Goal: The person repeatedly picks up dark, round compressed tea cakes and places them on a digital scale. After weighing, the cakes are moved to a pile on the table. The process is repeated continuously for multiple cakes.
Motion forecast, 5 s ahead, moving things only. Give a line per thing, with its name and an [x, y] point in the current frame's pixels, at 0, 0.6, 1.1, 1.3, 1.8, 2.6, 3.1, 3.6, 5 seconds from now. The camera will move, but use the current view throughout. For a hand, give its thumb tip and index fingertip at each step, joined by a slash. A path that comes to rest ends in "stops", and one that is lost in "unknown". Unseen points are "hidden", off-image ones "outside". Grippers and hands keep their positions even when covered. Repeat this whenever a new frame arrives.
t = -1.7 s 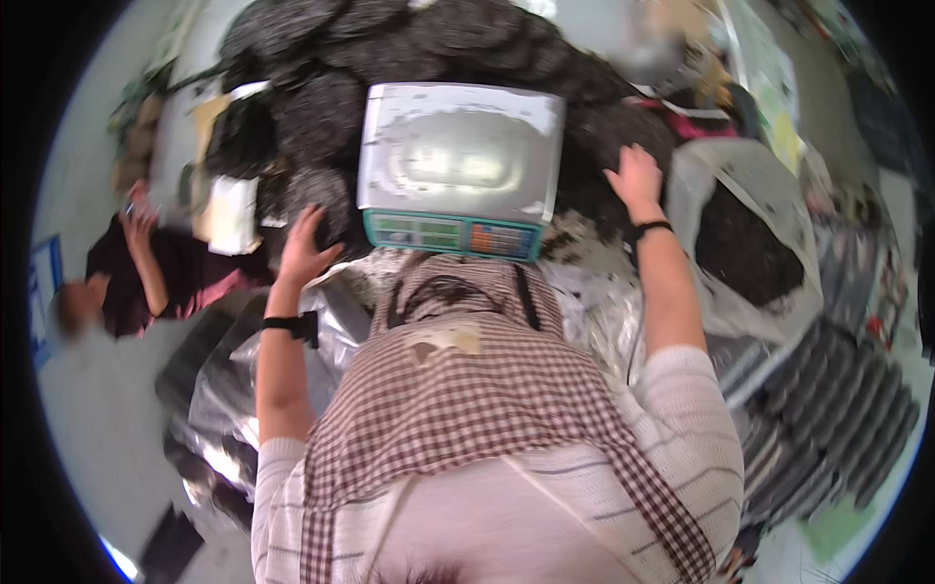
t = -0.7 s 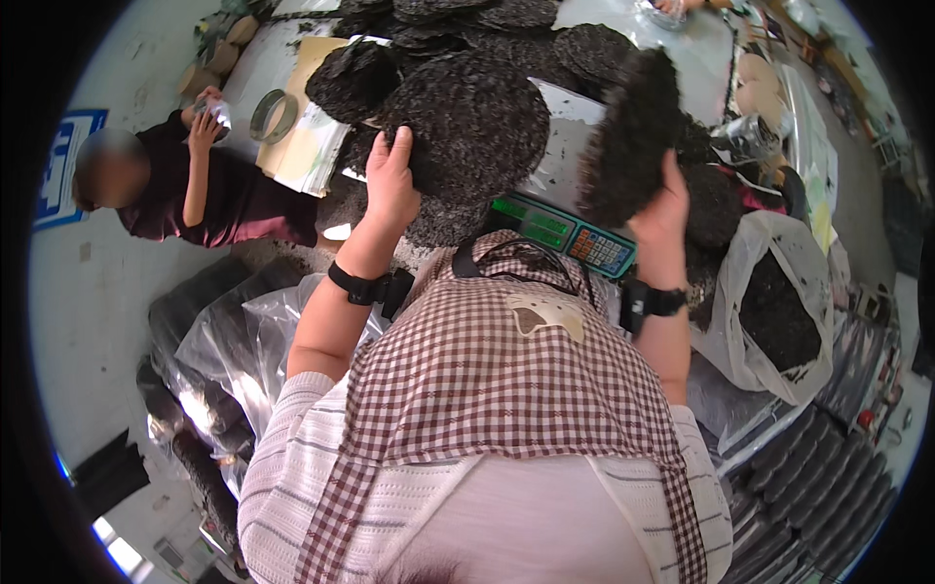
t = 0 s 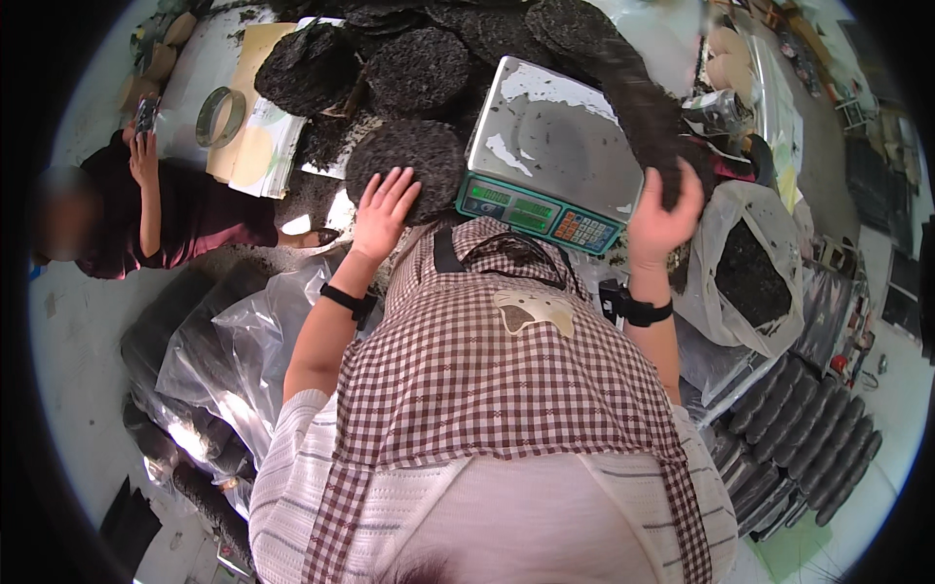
dark round tea cake: [650, 124] [561, 136] [571, 149] [577, 139] outside outside outside outside hidden
left hand: [399, 210]/[418, 180] [368, 150]/[364, 132] [552, 145]/[534, 101] [516, 145]/[497, 105] [427, 219]/[391, 168] [396, 208]/[375, 163] [393, 211]/[371, 165] [398, 212]/[372, 168] [401, 203]/[383, 161]
right hand: [650, 172]/[677, 155] [709, 202]/[697, 203] [601, 155]/[617, 153] [621, 146]/[626, 136] [685, 103]/[681, 105] [675, 176]/[678, 175] [685, 174]/[684, 173] [748, 142]/[746, 140] [689, 193]/[696, 192]

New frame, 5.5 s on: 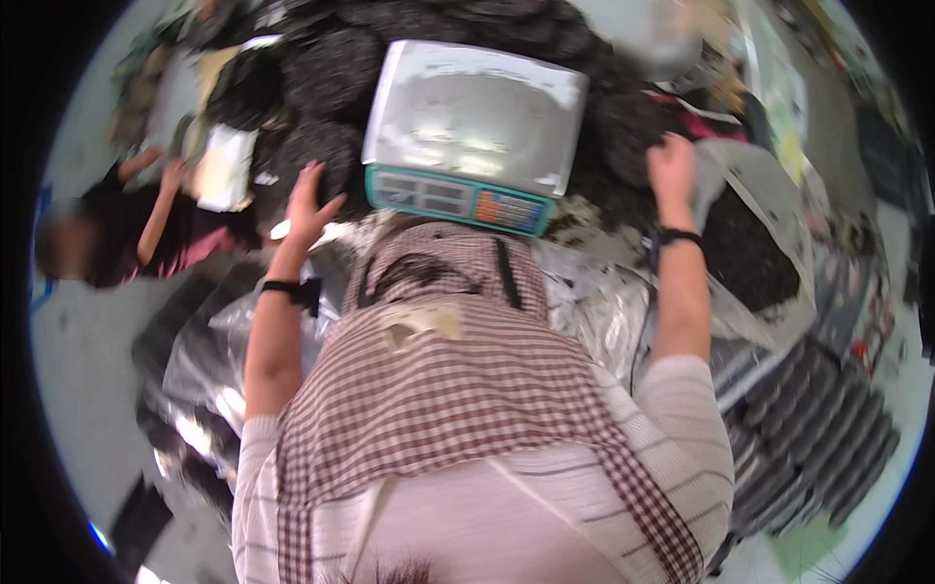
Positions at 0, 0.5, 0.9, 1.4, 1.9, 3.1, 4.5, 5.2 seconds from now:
dark round tea cake: [321, 161] [259, 163] hidden hidden hidden hidden hidden hidden
dark round tea cake: [638, 137] [705, 130] [438, 123] [490, 113] [490, 113] hidden hidden hidden
dark round tea cake: hidden [281, 177] [281, 177] [281, 177] [281, 177] [319, 165] hidden hidden
dark round tea cake: hidden [632, 138] [632, 138] [632, 138] [632, 138] [632, 138] [501, 116] [513, 117]
dark round tea cake: hidden hidden hidden hidden hidden hidden [314, 155] [330, 170]
left hand: [340, 198]/[322, 164] [245, 188]/[240, 181] [373, 114]/[375, 105] [349, 177]/[332, 148] [431, 96]/[414, 71] [351, 222]/[320, 160] [331, 185]/[319, 159] [361, 192]/[343, 154]
right hand: [661, 146]/[669, 136] [720, 151]/[724, 147] [464, 129]/[472, 111] [615, 188]/[626, 183] [563, 131]/[579, 145] [615, 167]/[646, 141] [506, 198]/[502, 167] [568, 104]/[602, 89]

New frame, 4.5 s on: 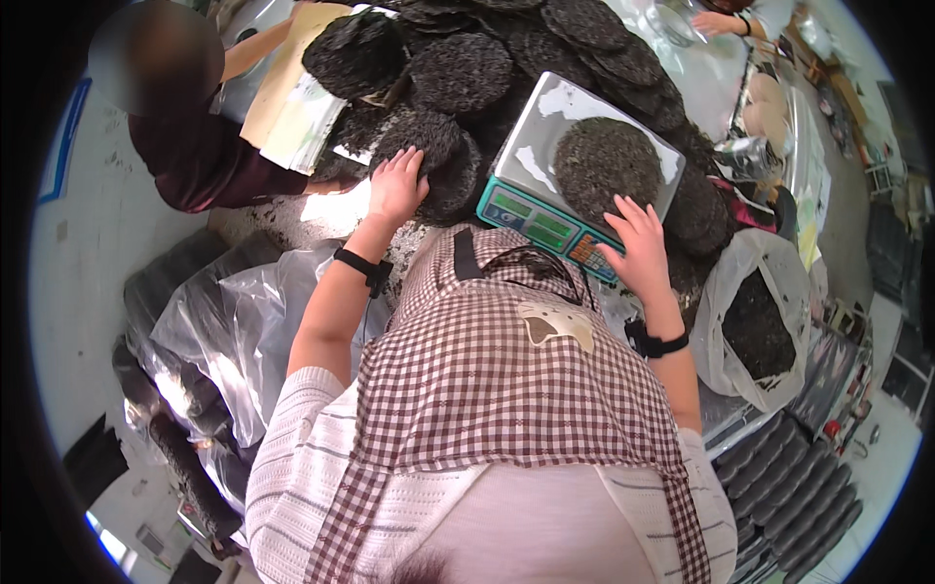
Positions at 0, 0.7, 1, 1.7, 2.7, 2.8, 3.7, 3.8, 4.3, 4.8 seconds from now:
dark round tea cake: [608, 169] [610, 170] [610, 170] [601, 155] [630, 60] stops
dark round tea cake: [418, 146] [439, 167] [439, 167] [439, 167] [439, 167] [435, 158] hidden hidden hidden hidden
dark round tea cake: [692, 207] [692, 207] [692, 207] [692, 207] [688, 202] [706, 192] [520, 172] [574, 147] [579, 151] [586, 132]
left hand: [424, 181]/[418, 151] [451, 197]/[445, 155] [446, 161]/[437, 133] [573, 140]/[562, 95] [438, 212]/[426, 163] [422, 208]/[423, 169] [430, 156]/[458, 149] [442, 171]/[428, 143] [430, 146]/[417, 130] [507, 125]/[502, 112]
right hand: [605, 244]/[610, 217] [669, 177]/[694, 171] [720, 260]/[711, 262] [643, 165]/[657, 157] [676, 225]/[683, 208] [709, 211]/[714, 197] [568, 212]/[563, 181] [603, 191]/[620, 172] [690, 237]/[689, 242] [611, 168]/[649, 153]

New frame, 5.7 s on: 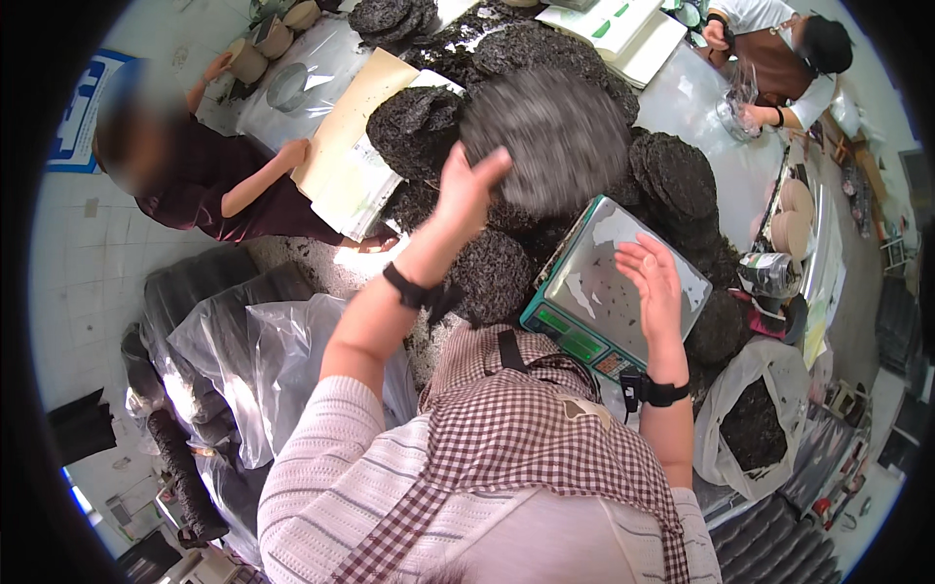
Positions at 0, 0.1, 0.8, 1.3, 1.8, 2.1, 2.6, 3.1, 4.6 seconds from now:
dark round tea cake: [544, 142] [490, 50] hidden hidden hidden hidden hidden hidden hidden
dark round tea cake: [486, 276] [486, 276] [486, 276] [486, 276] [488, 264] [432, 235] [514, 265] hidden hidden
dark round tea cake: [713, 326] [713, 326] [713, 326] [713, 326] [713, 326] [715, 324] [769, 352] [661, 311] [635, 302]
left hand: [511, 154]/[501, 135] [456, 69]/[452, 66] [476, 314]/[494, 259] [475, 314]/[478, 253] [468, 295]/[477, 256] [408, 255]/[400, 237] [466, 259]/[475, 256] [609, 315]/[623, 329] [430, 313]/[424, 312]
right hand: [649, 255]/[638, 237] [655, 265]/[646, 248] [714, 368]/[719, 367] [689, 337]/[699, 333] [704, 328]/[716, 320] [682, 324]/[698, 321] [777, 366]/[771, 357] [693, 321]/[689, 299] [631, 381]/[633, 374]

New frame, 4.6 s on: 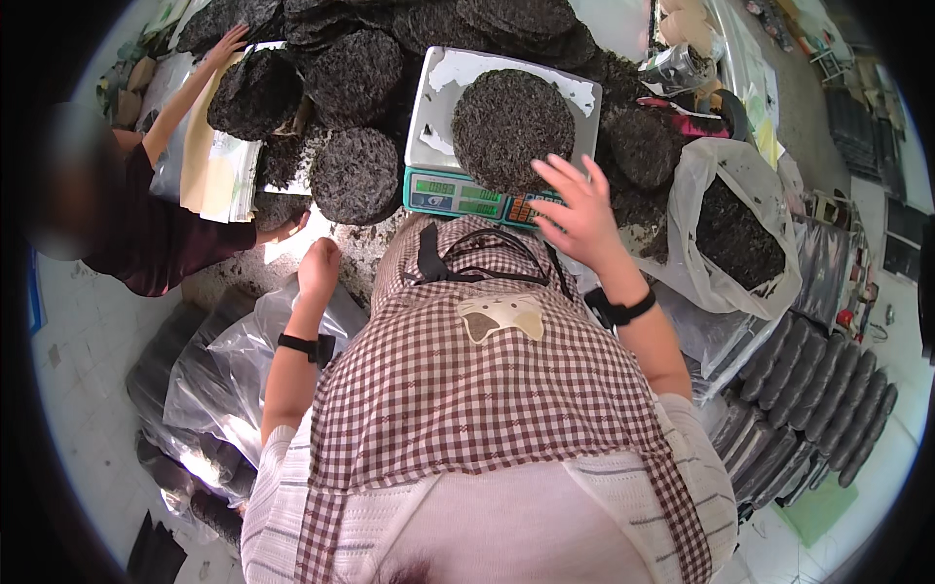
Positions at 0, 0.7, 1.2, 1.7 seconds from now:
left hand: [336, 250]/[331, 252] [448, 103]/[429, 96] [470, 134]/[464, 112] [341, 94]/[335, 89]
right hand: [547, 212]/[545, 204] [578, 105]/[587, 114] [552, 112]/[562, 87] [686, 166]/[687, 161]

